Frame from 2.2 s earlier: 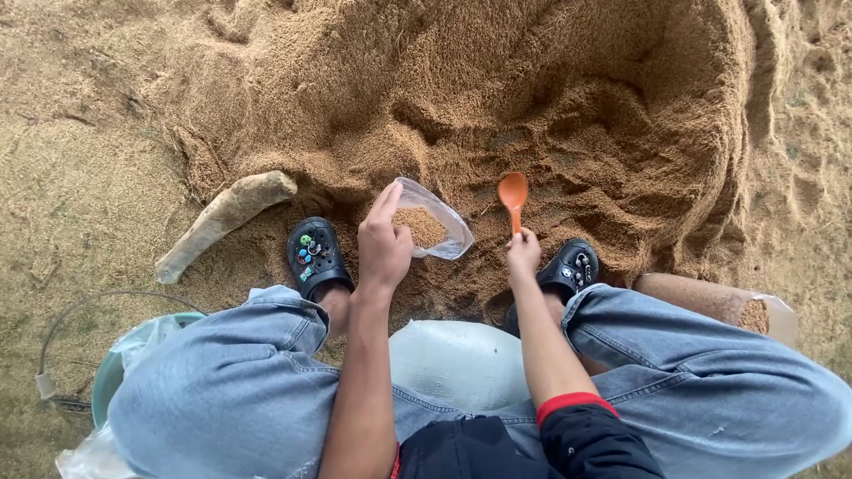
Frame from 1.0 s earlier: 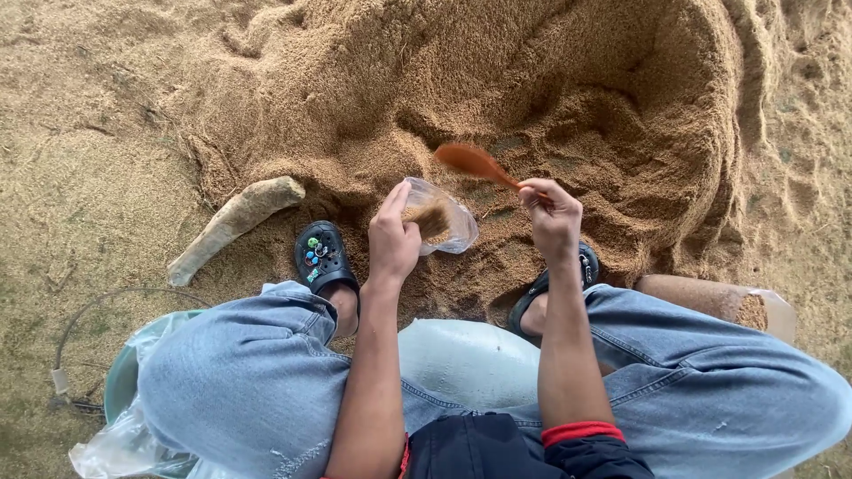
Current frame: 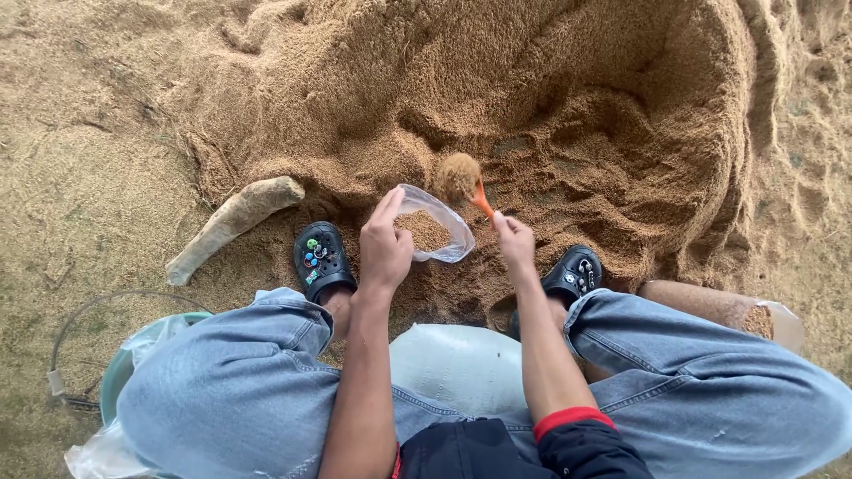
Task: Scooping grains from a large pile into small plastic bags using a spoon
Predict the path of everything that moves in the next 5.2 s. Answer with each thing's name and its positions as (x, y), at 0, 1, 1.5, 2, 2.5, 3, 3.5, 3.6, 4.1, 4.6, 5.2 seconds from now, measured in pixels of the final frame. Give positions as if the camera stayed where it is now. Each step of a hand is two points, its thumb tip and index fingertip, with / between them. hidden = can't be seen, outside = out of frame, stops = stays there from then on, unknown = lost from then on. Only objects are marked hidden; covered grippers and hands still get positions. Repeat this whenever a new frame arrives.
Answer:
orange plastic spoon: (481, 200) (493, 122) (476, 206) (486, 224) (542, 205) (571, 188) (513, 196) (511, 196) (499, 195) (482, 200) (541, 143)
clear plastic bag of grain: (431, 226) (436, 238) (439, 245) (439, 239) (461, 228) (481, 237) (464, 255) (461, 255) (458, 263) (450, 261) (446, 274)
left hand: (395, 235)/(402, 191) (397, 236)/(416, 211) (397, 250)/(420, 212) (400, 251)/(419, 206) (424, 256)/(448, 206) (448, 264)/(469, 212) (435, 286)/(450, 240) (429, 291)/(443, 243) (430, 294)/(444, 256) (421, 280)/(432, 247) (430, 240)/(425, 255)
right hand: (495, 216)/(488, 231) (510, 160)/(509, 140) (495, 237)/(490, 222) (497, 244)/(496, 239) (565, 225)/(557, 228) (581, 245)/(573, 238) (519, 248)/(522, 256) (504, 251)/(508, 258) (504, 258)/(509, 256) (489, 258)/(495, 263) (547, 190)/(537, 186)

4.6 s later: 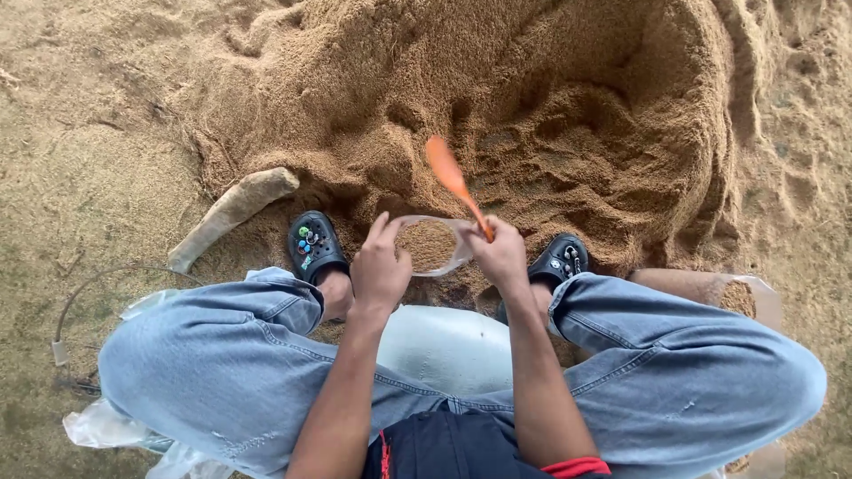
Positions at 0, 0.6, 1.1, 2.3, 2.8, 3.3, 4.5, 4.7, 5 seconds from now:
orange plastic spoon: (454, 181) (514, 131) (594, 126) (463, 115) (485, 174) (485, 177) (520, 185) (504, 200) (488, 200)
left hand: (395, 255)/(406, 225) (403, 216)/(400, 233) (396, 191)/(391, 183) (404, 193)/(401, 182) (416, 190)/(412, 180) (417, 166)/(410, 148) (411, 181)/(408, 158) (394, 181)/(389, 160) (393, 179)/(389, 157)
right hand: (461, 236)/(469, 242) (521, 175)/(512, 172) (585, 157)/(592, 146) (478, 156)/(473, 135) (490, 193)/(489, 187) (498, 184)/(499, 192) (526, 214)/(524, 212) (508, 227)/(508, 222) (496, 219)/(494, 219)

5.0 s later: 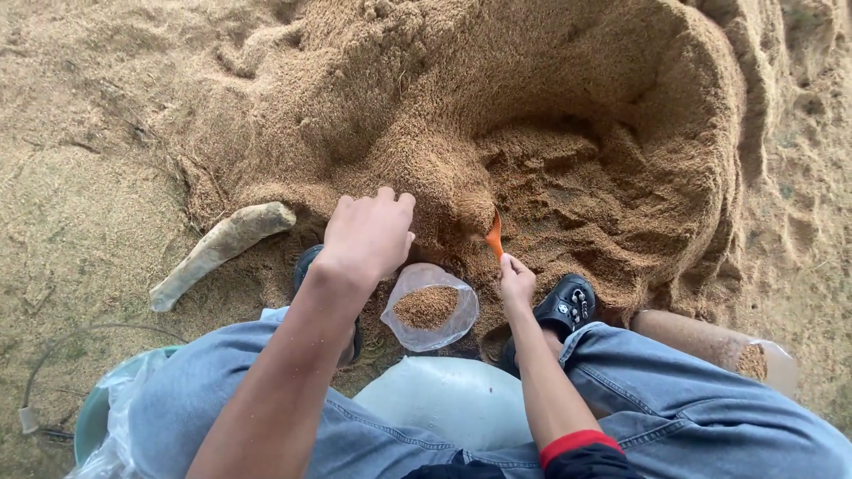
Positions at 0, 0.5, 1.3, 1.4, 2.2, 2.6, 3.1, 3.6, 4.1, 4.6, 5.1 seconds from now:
orange plastic spoon: (494, 236) (506, 261) (519, 233) (500, 240) (503, 252) (485, 247) (509, 229) (483, 231) (479, 245) (465, 263) (507, 214)
right hand: (502, 257)/(500, 255) (528, 270)/(522, 272) (520, 263)/(519, 258) (503, 272)/(501, 266) (525, 262)/(519, 272) (507, 277)/(509, 264) (505, 269)/(510, 249) (488, 266)/(486, 257) (497, 256)/(491, 263) (498, 280)/(497, 267) (502, 253)/(506, 238)

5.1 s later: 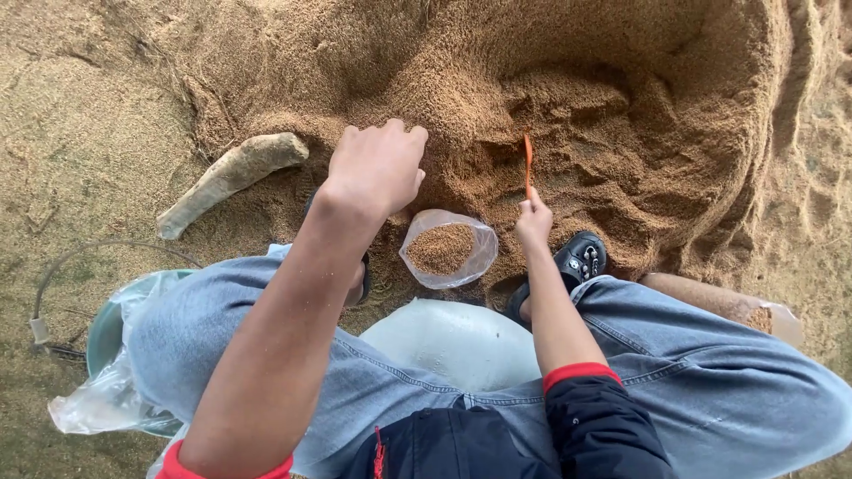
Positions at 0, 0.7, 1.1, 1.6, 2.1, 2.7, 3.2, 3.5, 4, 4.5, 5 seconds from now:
orange plastic spoon: (528, 162) (480, 200) (510, 184) (490, 188) (497, 166) (477, 197) (513, 178) (499, 205) (522, 135) (465, 190) (497, 178)
left hand: (418, 174)/(413, 149) (420, 171)/(415, 145) (432, 160)/(432, 139) (437, 160)/(430, 144) (426, 170)/(422, 143) (426, 168)/(422, 142) (428, 159)/(428, 138) (430, 160)/(422, 145) (432, 164)/(430, 140) (428, 169)/(424, 140) (425, 162)/(424, 142)
right hand: (520, 203)/(525, 188) (485, 219)/(479, 213) (525, 196)/(518, 209) (535, 208)/(526, 196) (505, 213)/(503, 196) (484, 218)/(478, 212) (529, 189)/(521, 199) (530, 215)/(523, 217) (540, 179)/(535, 168) (467, 227)/(466, 211) (513, 196)/(507, 204)

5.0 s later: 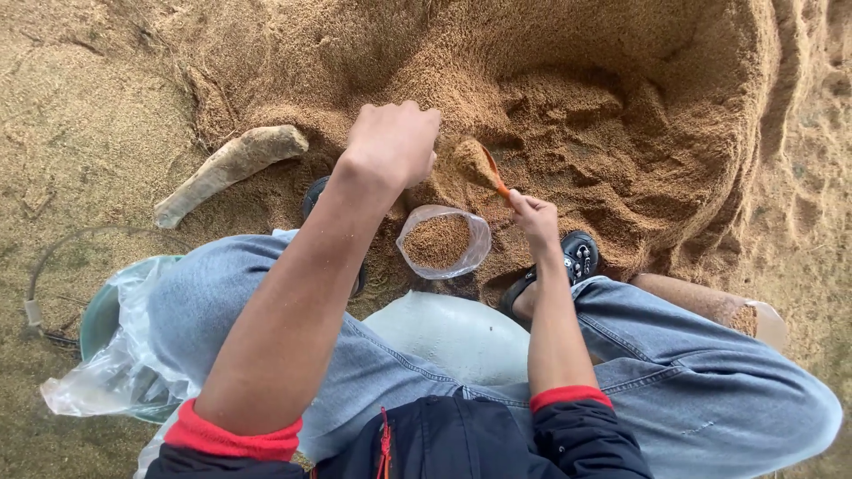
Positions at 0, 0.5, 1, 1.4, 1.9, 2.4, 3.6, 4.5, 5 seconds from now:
orange plastic spoon: (494, 176) (476, 213) (504, 134) (473, 175) (483, 196) (510, 190) (475, 185) (486, 181) (495, 159)
left hand: (425, 155)/(424, 135) (427, 155)/(420, 140) (424, 156)/(421, 134) (421, 158)/(419, 132) (430, 155)/(429, 135) (448, 149)/(447, 146) (429, 156)/(432, 139) (434, 154)/(439, 142) (422, 152)/(429, 137)
right hand: (509, 193)/(503, 201) (521, 221)/(509, 208) (514, 175)/(517, 161) (495, 199)/(486, 195) (491, 213)/(484, 216) (530, 202)/(528, 211) (487, 203)/(483, 201) (522, 201)/(518, 185) (500, 195)/(501, 183)

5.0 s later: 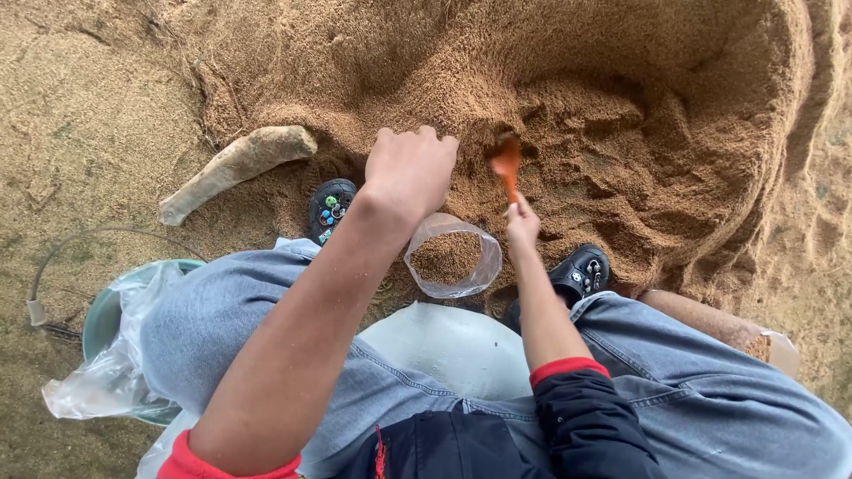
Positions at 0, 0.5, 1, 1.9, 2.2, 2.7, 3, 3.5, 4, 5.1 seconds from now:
orange plastic spoon: (507, 168) (496, 186) (490, 242) (472, 194) (472, 193) (509, 185) (515, 214) (524, 140) (466, 194) (495, 205)
left hand: (434, 169)/(442, 152) (449, 182)/(451, 156) (442, 172)/(443, 156) (436, 171)/(444, 155) (443, 169)/(450, 154) (446, 176)/(450, 160) (446, 172)/(452, 163) (458, 176)/(459, 162) (441, 174)/(448, 160) (430, 169)/(437, 164)
right hand: (511, 205)/(513, 192) (513, 203)/(510, 201) (529, 244)/(527, 235) (481, 226)/(479, 210) (481, 218)/(479, 208) (532, 199)/(525, 207) (550, 223)/(546, 227) (553, 186)/(545, 178) (476, 219)/(473, 210) (534, 216)/(535, 204)

